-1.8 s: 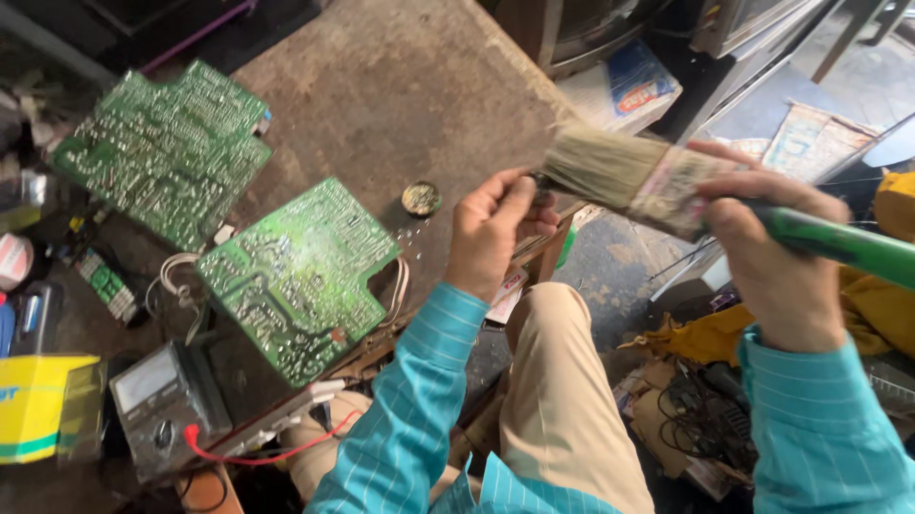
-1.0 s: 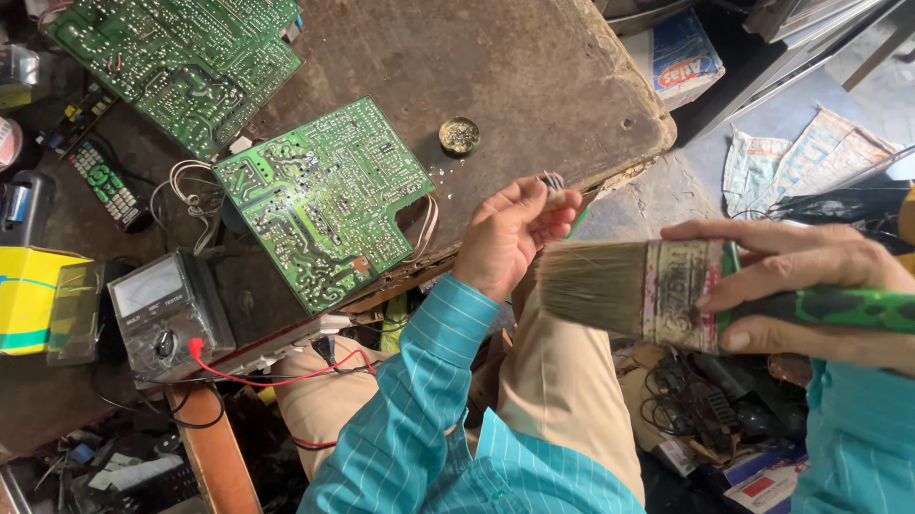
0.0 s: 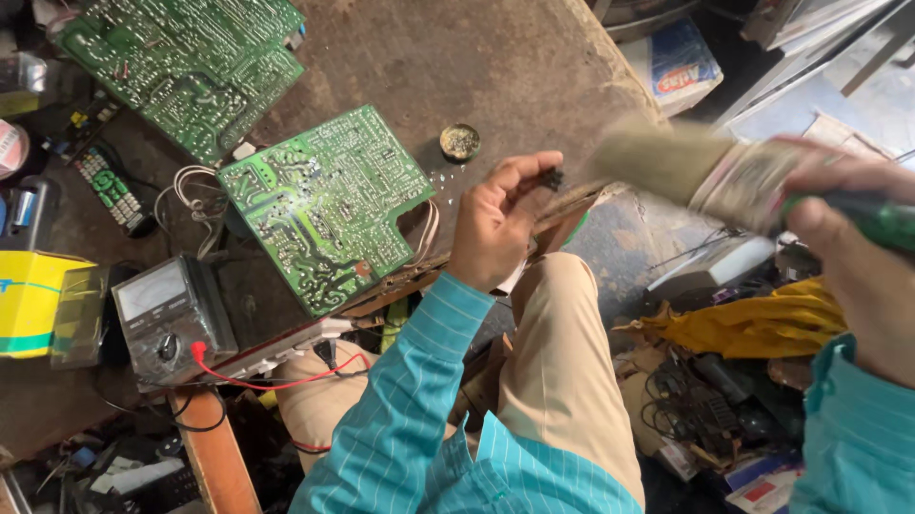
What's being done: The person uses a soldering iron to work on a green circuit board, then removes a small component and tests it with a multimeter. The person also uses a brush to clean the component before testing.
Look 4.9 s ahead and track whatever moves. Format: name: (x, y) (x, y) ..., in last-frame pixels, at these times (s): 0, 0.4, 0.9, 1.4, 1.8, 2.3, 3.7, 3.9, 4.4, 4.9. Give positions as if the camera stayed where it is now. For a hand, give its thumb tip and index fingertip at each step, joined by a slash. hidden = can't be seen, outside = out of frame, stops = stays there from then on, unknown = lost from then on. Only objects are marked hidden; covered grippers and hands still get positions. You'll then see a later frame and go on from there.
green-handled paintbrush: (765, 188) (731, 215) (746, 224) (784, 170) (643, 260) (655, 199) (614, 265) (640, 252) (631, 284) (615, 301)
small black coil component: (550, 178) (549, 177) (547, 174) (511, 162) (501, 159) hidden hidden (464, 153) (461, 162) (448, 147)
left hand: (545, 192)/(553, 162) (550, 196)/(556, 170) (549, 189)/(545, 152) (498, 157)/(500, 118) (492, 165)/(475, 105) (480, 175)/(460, 118) (465, 158)/(469, 122) (454, 158)/(460, 119) (452, 163)/(454, 120) (432, 156)/(440, 138)
right hand: (760, 192)/(765, 166) (743, 224)/(749, 193) (788, 233)/(777, 207) (732, 245)/(768, 206) (633, 304)/(631, 288) (695, 177)/(689, 159) (610, 318)/(591, 305) (626, 311)/(626, 291) (626, 325)/(623, 303) (611, 354)/(627, 317)

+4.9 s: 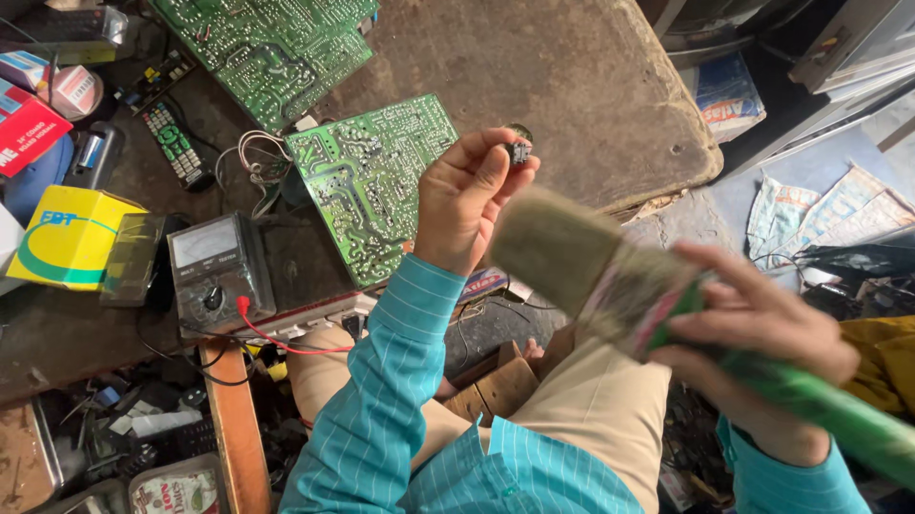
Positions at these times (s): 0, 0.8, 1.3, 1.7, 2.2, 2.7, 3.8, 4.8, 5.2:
green-handled paintbrush: (672, 314) (741, 253) (730, 222) (779, 226) (821, 184) (651, 90) hidden (602, 130) (602, 130)
small black coil component: (518, 151) (518, 166) (511, 203) (523, 195) (505, 201) (487, 388) hidden hidden hidden
red test probe with lead: (300, 351) (300, 351) (300, 351) (300, 351) (300, 351) (300, 351) (303, 479) (308, 474) (416, 438)
black test probe with lead: hidden hidden hidden hidden hidden hidden (332, 470) (347, 451) (443, 428)
left hand: (501, 158)/(510, 143) (502, 181)/(520, 157) (507, 198)/(518, 183) (511, 199)/(516, 195) (493, 203)/(497, 208) (479, 400)/(476, 380) (317, 404)/(305, 428) (282, 447)/(304, 475) (210, 454)/(230, 483)
right hand: (662, 366)/(683, 331) (709, 278)/(736, 243) (717, 245)/(738, 218) (766, 246)/(795, 221) outside/(867, 194) (660, 110)/(677, 89) (392, 407)/(388, 394) (449, 377)/(427, 394) (694, 335)/(677, 351)

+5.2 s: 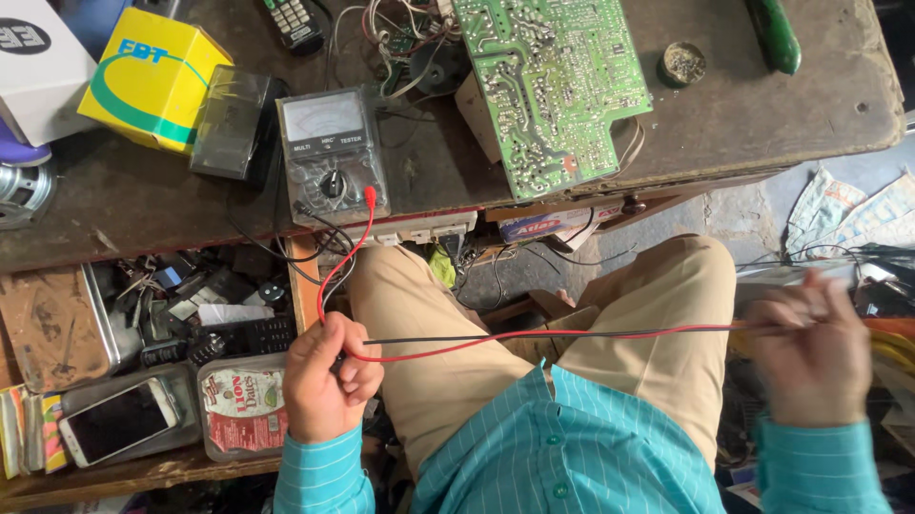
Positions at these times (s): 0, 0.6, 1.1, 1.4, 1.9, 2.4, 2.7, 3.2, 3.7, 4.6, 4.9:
small black coil component: hidden hidden (588, 267) (604, 238) (619, 236) (620, 231) (616, 230) (613, 229) (598, 223) (499, 253) (272, 246)
red test probe with lead: (572, 334) (708, 311) (683, 278) (693, 264) (705, 263) (682, 222) (670, 222) (678, 218) (692, 231) (579, 269) (528, 251)
black test probe with lead: (572, 333) (738, 295) (727, 283) (724, 288) (716, 299) (696, 247) (683, 245) (689, 242) (712, 270) (626, 300) (585, 285)
left hand: (330, 319)/(350, 352) (413, 353)/(422, 338) (596, 280)/(591, 256) (608, 247)/(612, 220) (620, 244)/(623, 215) (626, 243)/(606, 180) (623, 243)/(600, 179) (623, 246)/(607, 199) (599, 235)/(590, 209) (503, 269)/(490, 241) (274, 252)/(265, 231)
right hand: (844, 280)/(822, 293) (671, 309)/(675, 304) (690, 299)/(663, 281) (688, 287)/(657, 272) (659, 277)/(642, 269) (639, 236)/(638, 250) (630, 240)/(628, 249) (631, 238)/(616, 230) (675, 245)/(639, 241) (576, 283)/(556, 275) (544, 262)/(531, 252)

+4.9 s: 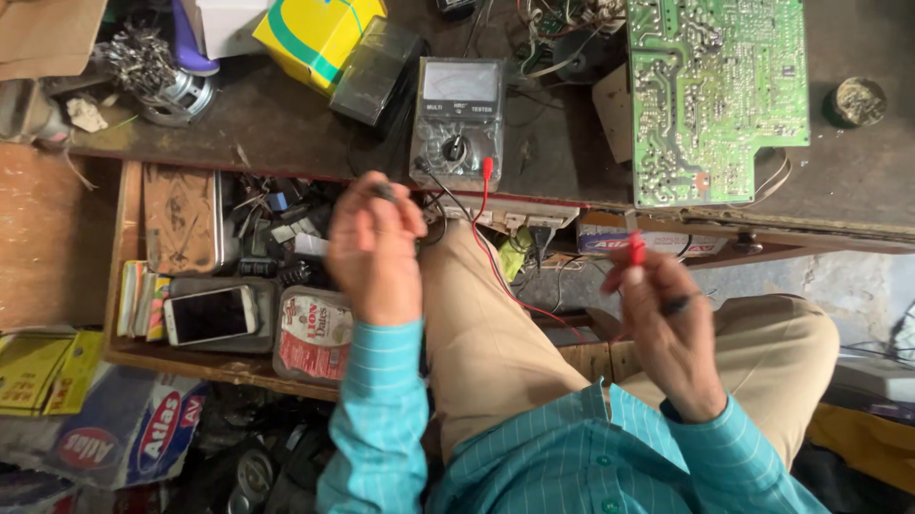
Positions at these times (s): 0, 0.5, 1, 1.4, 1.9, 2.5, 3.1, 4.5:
small black coil component: (382, 191) (387, 99) (415, 162) (478, 204) (528, 274) (537, 286) (531, 281) (535, 288)
red test probe with lead: (636, 253) (666, 135) (543, 182) (636, 221) (621, 299) (579, 310) (561, 313) (563, 324)
black test probe with lead: (675, 304) (667, 166) (550, 205) (651, 251) (654, 345) (614, 353) (606, 356) (576, 319)
black analog multimeter: (457, 121) (435, 133) (446, 127) (521, 168) stops
light green circuit board: (712, 94) (694, 63) (705, 93) stops
left hand: (384, 197)/(378, 176) (387, 112)/(386, 100) (417, 177)/(416, 162) (479, 217)/(478, 194) (532, 292)/(536, 258) (538, 299)/(544, 272) (527, 292)/(531, 266) (536, 298)/(538, 272)
right hand: (637, 271)/(623, 259) (647, 139)/(673, 162) (520, 189)/(512, 177) (601, 222)/(611, 206) (613, 325)/(611, 289) (583, 328)/(574, 308) (578, 327)/(570, 307) (578, 333)/(581, 313)

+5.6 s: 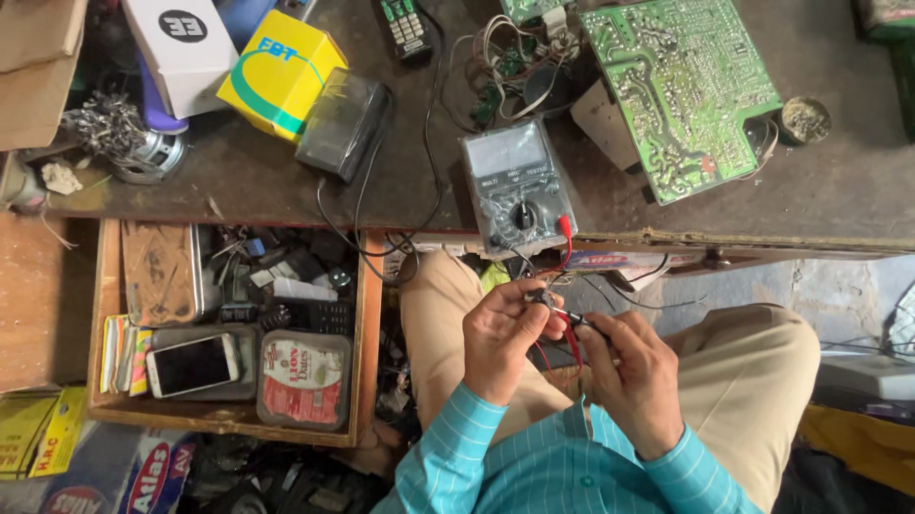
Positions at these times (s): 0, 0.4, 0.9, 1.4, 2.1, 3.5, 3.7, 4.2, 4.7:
red test probe with lead: (570, 337) (575, 332) (574, 322) (609, 296) (607, 290) (646, 299) (612, 333) stops
black test probe with lead: (579, 323) (582, 315) (578, 350) (601, 312) (586, 306) (579, 329) stops
right hand: (585, 325)/(589, 310) (585, 326)/(587, 314) (587, 365)/(568, 362) (613, 329)/(594, 334) (595, 321)/(592, 319) (643, 303)/(647, 286) (599, 334)/(608, 317) (589, 331)/(599, 318) (592, 328)/(600, 315)

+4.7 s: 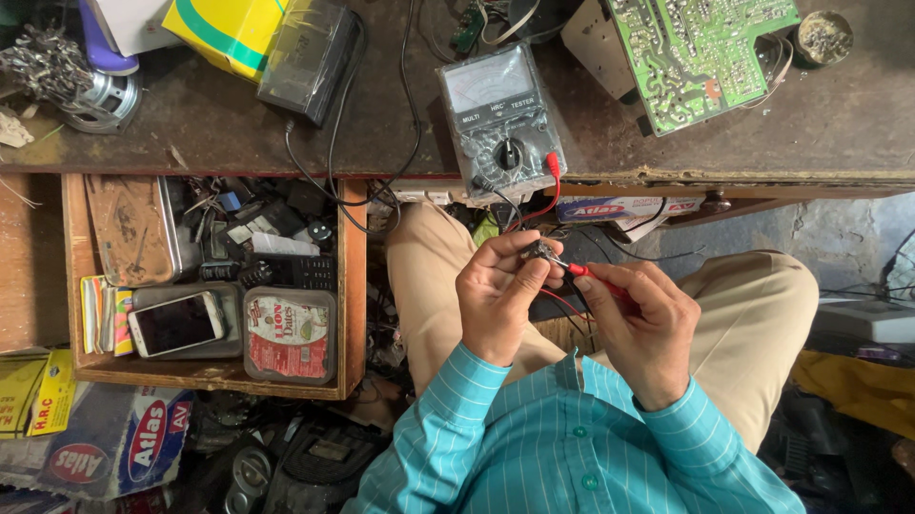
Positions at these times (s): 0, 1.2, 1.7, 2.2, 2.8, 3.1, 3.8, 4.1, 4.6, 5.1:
red test probe with lead: (602, 283) (585, 273) (578, 273) (567, 277) (566, 279) (571, 285) (570, 267) stops
black test probe with lead: (572, 284) (606, 247) (604, 247) (590, 281) (586, 283) (588, 279) (590, 287) stops

